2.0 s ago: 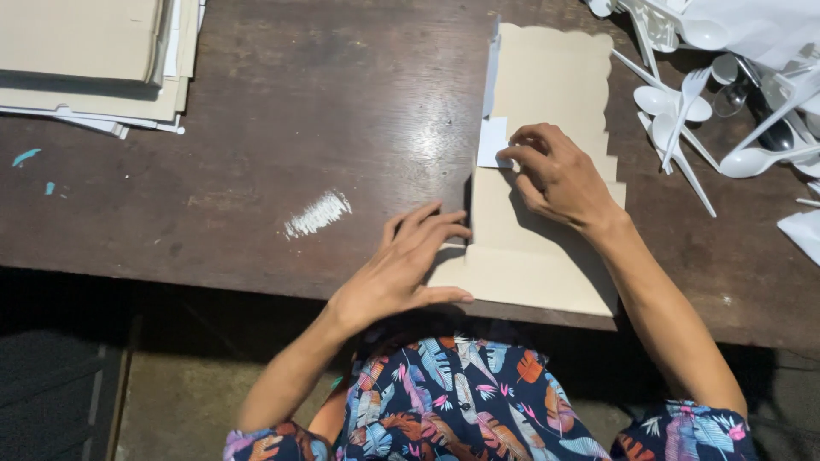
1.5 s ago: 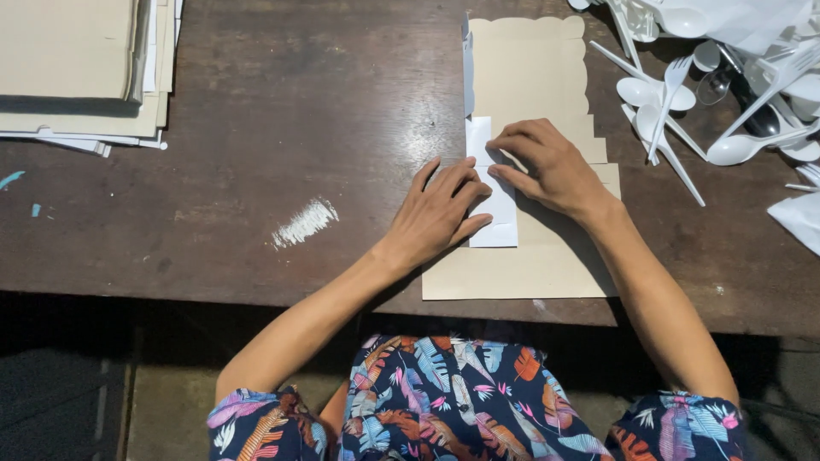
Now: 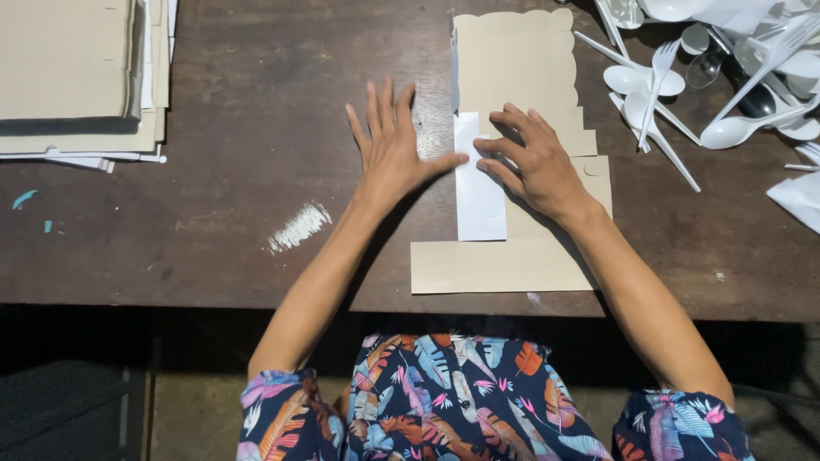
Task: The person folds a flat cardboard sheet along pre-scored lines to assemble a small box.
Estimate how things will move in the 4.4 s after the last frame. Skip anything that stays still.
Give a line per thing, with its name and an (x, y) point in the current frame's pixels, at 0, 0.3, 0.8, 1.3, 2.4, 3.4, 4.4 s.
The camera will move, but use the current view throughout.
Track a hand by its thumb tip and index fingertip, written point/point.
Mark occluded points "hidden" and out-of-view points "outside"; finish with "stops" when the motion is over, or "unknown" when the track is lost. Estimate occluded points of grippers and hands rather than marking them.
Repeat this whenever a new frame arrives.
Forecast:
beige cardboard box blank: (523, 159) (523, 156) (520, 158) (518, 161) (493, 131) stops
left hand: (470, 159)/(409, 82) (473, 241)/(424, 135) (465, 136)/(394, 63) (461, 269)/(435, 184) (454, 244)/(453, 221) (442, 210)/(421, 162) (447, 204)/(424, 147)
right hand: (484, 165)/(481, 147) (479, 160)/(477, 142) (479, 163)/(477, 145) (477, 164)/(475, 146) (467, 238)/(460, 200) stops

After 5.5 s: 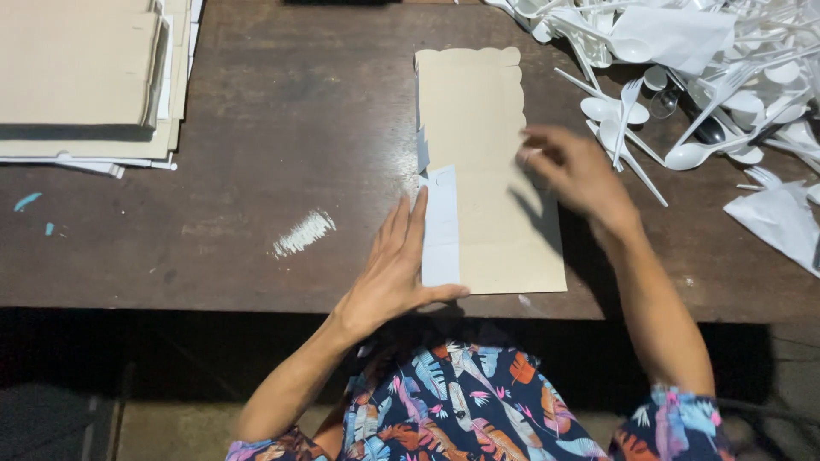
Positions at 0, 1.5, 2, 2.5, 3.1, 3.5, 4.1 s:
left hand: (472, 299)/(423, 183) (507, 120)/(503, 75) (496, 100)/(494, 67) (496, 98)/(493, 63) (496, 128)/(494, 68) (500, 120)/(495, 65) (494, 131)/(496, 70)
right hand: (524, 160)/(519, 134) (514, 70)/(504, 57) (504, 58)/(508, 51) (503, 109)/(515, 78) (505, 54)/(525, 51) (504, 101)/(521, 74) (508, 55)/(531, 54)

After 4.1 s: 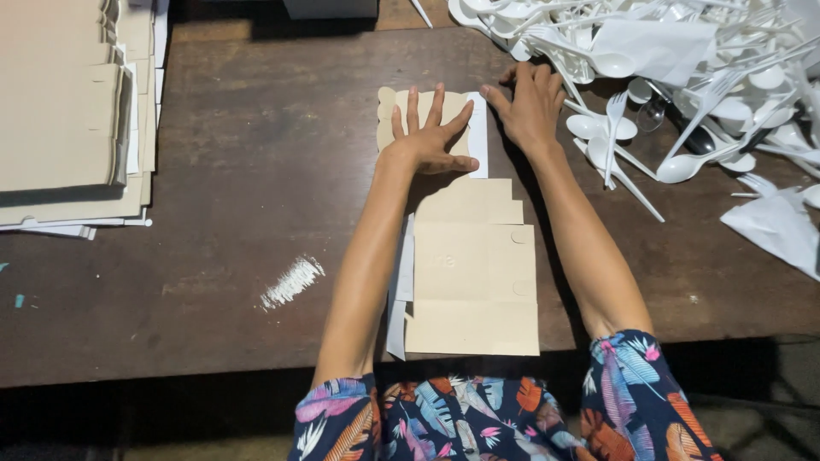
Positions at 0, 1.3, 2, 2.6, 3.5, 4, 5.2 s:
beige cardboard box blank: (461, 218) (459, 207) (453, 216) (442, 207) (430, 197) (438, 187) (436, 180)
left hand: (475, 167)/(471, 104) (515, 208)/(555, 204) (481, 225)/(539, 163) (492, 197)/(497, 187) (484, 264)/(467, 214) (473, 273)/(468, 213) (474, 263)/(466, 207)
right hand: (484, 86)/(507, 83) (563, 225)/(579, 209) (573, 240)/(587, 224) (528, 261)/(518, 247) (497, 283)/(487, 262) (502, 201)/(504, 192) (498, 270)/(523, 232)

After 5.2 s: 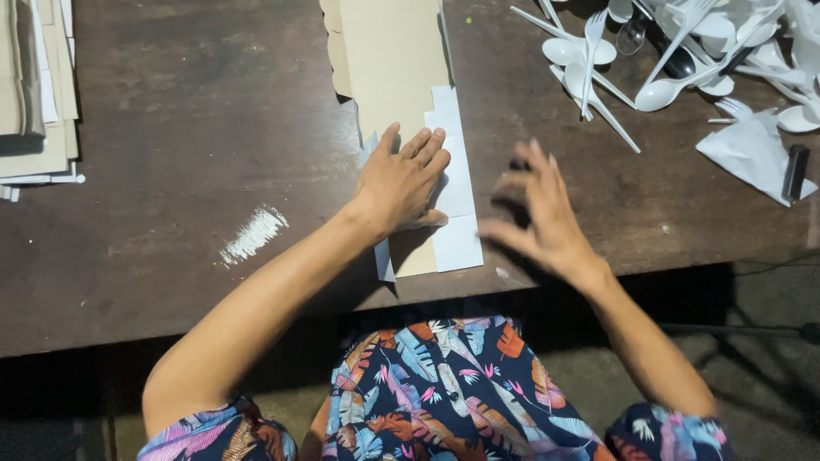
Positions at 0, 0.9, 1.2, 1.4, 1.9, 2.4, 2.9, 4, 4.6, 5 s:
left hand: (451, 223)/(439, 163) (444, 221)/(441, 150) (444, 222)/(441, 152) (444, 222)/(438, 154) (449, 221)/(437, 159) (470, 197)/(455, 147) (355, 224)/(369, 199) (457, 245)/(437, 233) (456, 195)/(454, 184) (459, 194)/(465, 188)
right hand: (476, 229)/(501, 187) (478, 263)/(494, 206) (477, 166)/(498, 108) (444, 84)/(477, 36) (461, 202)/(485, 139) (473, 234)/(499, 175) (437, 188)/(460, 144) (474, 192)/(490, 158) stops

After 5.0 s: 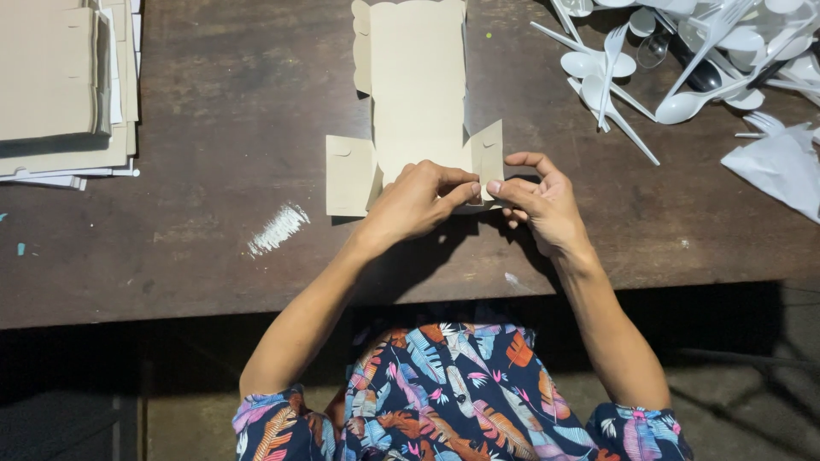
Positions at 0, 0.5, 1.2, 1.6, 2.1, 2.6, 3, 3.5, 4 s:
left hand: (477, 189)/(484, 184) (485, 189)/(485, 175) (481, 188)/(488, 180) (485, 189)/(490, 180) (489, 189)/(491, 179) (481, 165)/(480, 130) (356, 198)/(353, 216) (384, 210)/(384, 223) (392, 208)/(397, 216)
right hand: (492, 186)/(508, 163) (496, 177)/(519, 160) (496, 182)/(518, 167) (514, 185)/(521, 175) (507, 190)/(508, 172) (507, 177)/(517, 161) (388, 228)/(385, 179) (396, 231)/(385, 192) (407, 225)/(406, 162)

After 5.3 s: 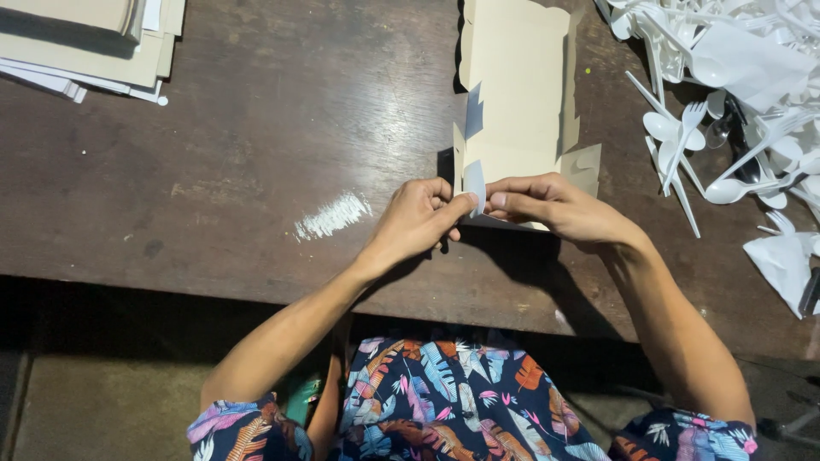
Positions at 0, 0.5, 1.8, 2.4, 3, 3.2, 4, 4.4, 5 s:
beige cardboard box blank: (516, 128) (514, 128) (514, 133) (522, 129) (511, 130) (515, 117) (524, 92) stops
left hand: (472, 202)/(462, 216) (474, 200)/(463, 216) (484, 216)/(460, 181) (530, 135)/(500, 100) (562, 96)/(535, 98) (576, 98)/(561, 104) (584, 118)/(577, 113) (583, 121)/(582, 116) (582, 124)/(581, 119)
right hand: (493, 196)/(473, 198) (484, 207)/(468, 206) (478, 212)/(485, 221) (587, 113)/(591, 131) (575, 149)/(570, 163) (580, 132)/(571, 146) (573, 124)/(564, 133) (576, 127)/(566, 137) (587, 132)/(574, 133)

